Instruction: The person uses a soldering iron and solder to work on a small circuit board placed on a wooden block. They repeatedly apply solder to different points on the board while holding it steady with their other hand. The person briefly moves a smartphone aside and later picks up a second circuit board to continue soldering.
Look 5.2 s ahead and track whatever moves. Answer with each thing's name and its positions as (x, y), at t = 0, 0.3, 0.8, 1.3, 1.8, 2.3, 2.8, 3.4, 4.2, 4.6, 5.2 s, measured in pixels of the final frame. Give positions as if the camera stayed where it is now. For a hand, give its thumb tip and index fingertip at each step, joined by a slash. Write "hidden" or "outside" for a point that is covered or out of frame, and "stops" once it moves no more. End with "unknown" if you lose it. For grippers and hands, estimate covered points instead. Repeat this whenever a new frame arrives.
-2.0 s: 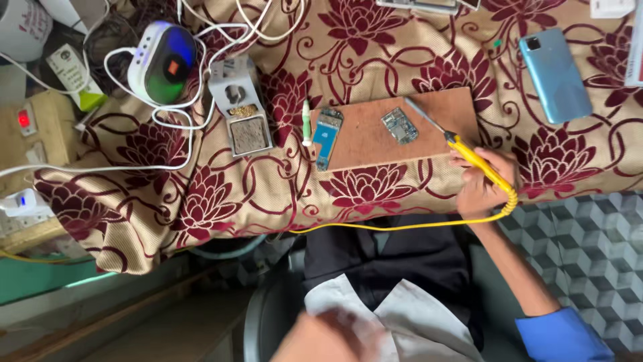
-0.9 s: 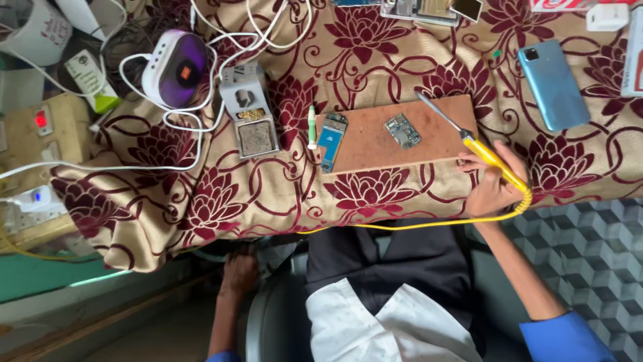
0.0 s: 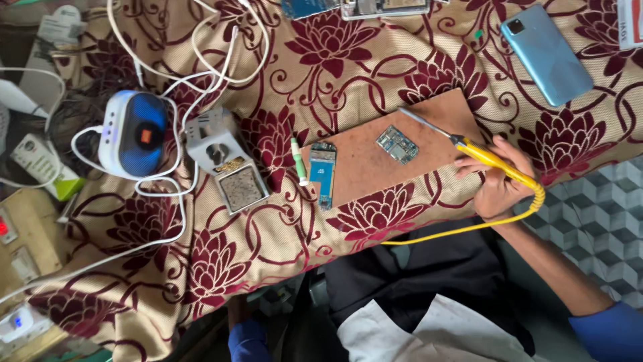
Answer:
yellow soldering iron: (474, 151) (472, 148) (471, 147) (473, 149) (488, 161) (492, 162) (480, 175) (480, 166) (524, 160) (540, 159) (524, 152)
left hand: (260, 257)/(258, 237) (259, 271)/(257, 252) (268, 283)/(265, 264) (312, 337)/(293, 330) (355, 326)/(336, 311) (416, 300)/(393, 265) (402, 241)/(395, 225) (378, 272)/(380, 253) (334, 241)/(338, 206) (303, 239)/(293, 199) (291, 193)/(295, 171)
right hand: (493, 177)/(503, 142) (489, 174)/(501, 135) (496, 164)/(499, 139) (500, 167)/(495, 147) (538, 158)/(510, 150) (529, 148)/(513, 159) (500, 149)/(509, 172) (496, 132)/(506, 161) (602, 147)/(557, 158) (623, 184)/(568, 149) (589, 152)/(532, 141)

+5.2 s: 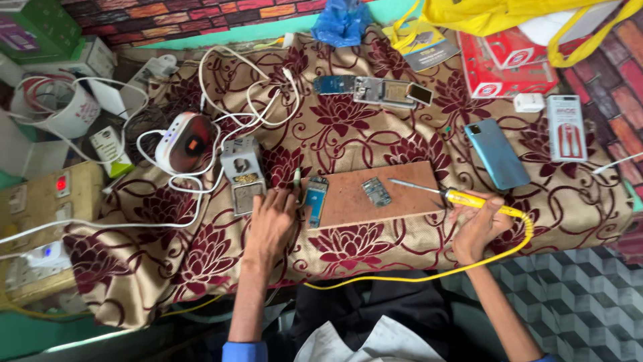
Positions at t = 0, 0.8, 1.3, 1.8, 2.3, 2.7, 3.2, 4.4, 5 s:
yellow soldering iron: (460, 198) (455, 201) (451, 205) (442, 210) (436, 207) (448, 205) (466, 202) (430, 210) (448, 198)
small green and white screwdriver: (297, 182) (348, 213) (344, 206) (347, 209) (349, 207) (326, 223) (353, 229) (336, 211) (324, 207)
small grey-green circuit board: (377, 192) (377, 192) (377, 192) (370, 197) (366, 205) (365, 210) (366, 201) (355, 195) (358, 201)
left hand: (286, 205)/(294, 187) (333, 217)/(332, 201) (321, 216)/(334, 195) (330, 224)/(339, 195) (344, 211)/(337, 193) (311, 223)/(312, 215) (343, 236)/(356, 224) (324, 215)/(330, 200) (313, 213)/(314, 203)
right hand: (498, 198)/(468, 193) (495, 200)/(464, 196) (484, 203)/(458, 203) (473, 198)/(451, 204) (466, 197)/(445, 207) (492, 207)/(460, 202) (512, 203)/(476, 200) (457, 199)/(437, 205) (491, 194)/(460, 197)

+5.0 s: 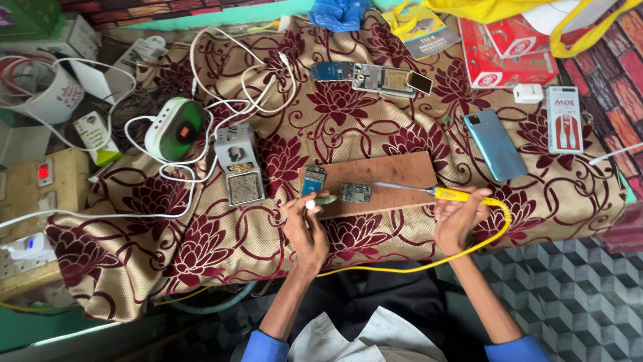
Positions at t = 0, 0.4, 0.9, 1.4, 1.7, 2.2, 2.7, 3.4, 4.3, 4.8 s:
yellow soldering iron: (447, 194) (440, 196) (435, 198) (436, 200) (444, 202) (433, 203) (440, 199) (438, 191) (451, 196) (445, 198)
small green and white screwdriver: (323, 201) (321, 205) (323, 205) (322, 207) (323, 211) (322, 218) (338, 217) (339, 202) (338, 202) (326, 212)
left hand: (311, 207)/(313, 197) (314, 208)/(314, 204) (318, 208)/(320, 202) (319, 205)/(322, 201) (314, 214)/(321, 208) (313, 216)/(320, 210) (323, 235)/(332, 220) (328, 225)/(333, 204) (326, 215)/(335, 200) (318, 212)/(326, 207)
right hand: (491, 191)/(458, 193) (476, 197)/(447, 192) (472, 193)/(443, 197) (470, 195)/(443, 199) (480, 196)/(453, 201) (466, 198)/(440, 197) (472, 189)/(456, 201) (463, 185)/(440, 204) (485, 189)/(453, 198) (477, 193)/(447, 195)

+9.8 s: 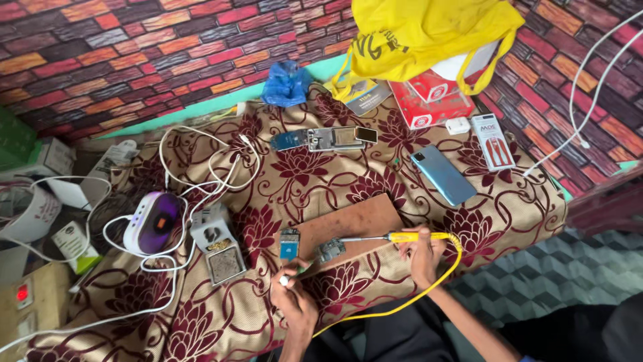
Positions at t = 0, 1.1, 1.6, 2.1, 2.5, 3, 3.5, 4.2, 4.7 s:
left hand: (290, 272)/(295, 265) (293, 273)/(294, 266) (293, 275)/(289, 261) (293, 275)/(287, 262) (295, 277)/(286, 259) (291, 276)/(279, 255) stops

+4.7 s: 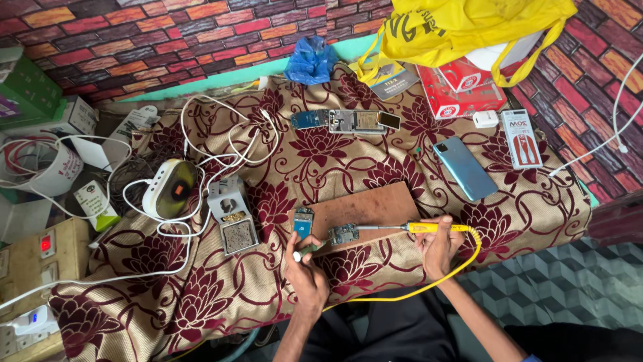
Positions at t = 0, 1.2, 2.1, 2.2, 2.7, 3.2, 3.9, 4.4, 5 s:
small green and white screwdriver: (307, 250) (308, 251) (391, 295) (319, 295) (325, 253) (323, 242) (326, 244) (318, 244) (312, 246)
small grey-green circuit board: (344, 234) (344, 234) (358, 238) (356, 240) (356, 240) (352, 236) (345, 234) stops
left hand: (304, 255)/(295, 233) (305, 251)/(296, 232) (373, 336)/(375, 322) (331, 299)/(335, 287) (321, 256)/(326, 250) (317, 251)/(322, 239) (318, 255)/(323, 244) (314, 249)/(319, 242) (305, 248)/(312, 243)

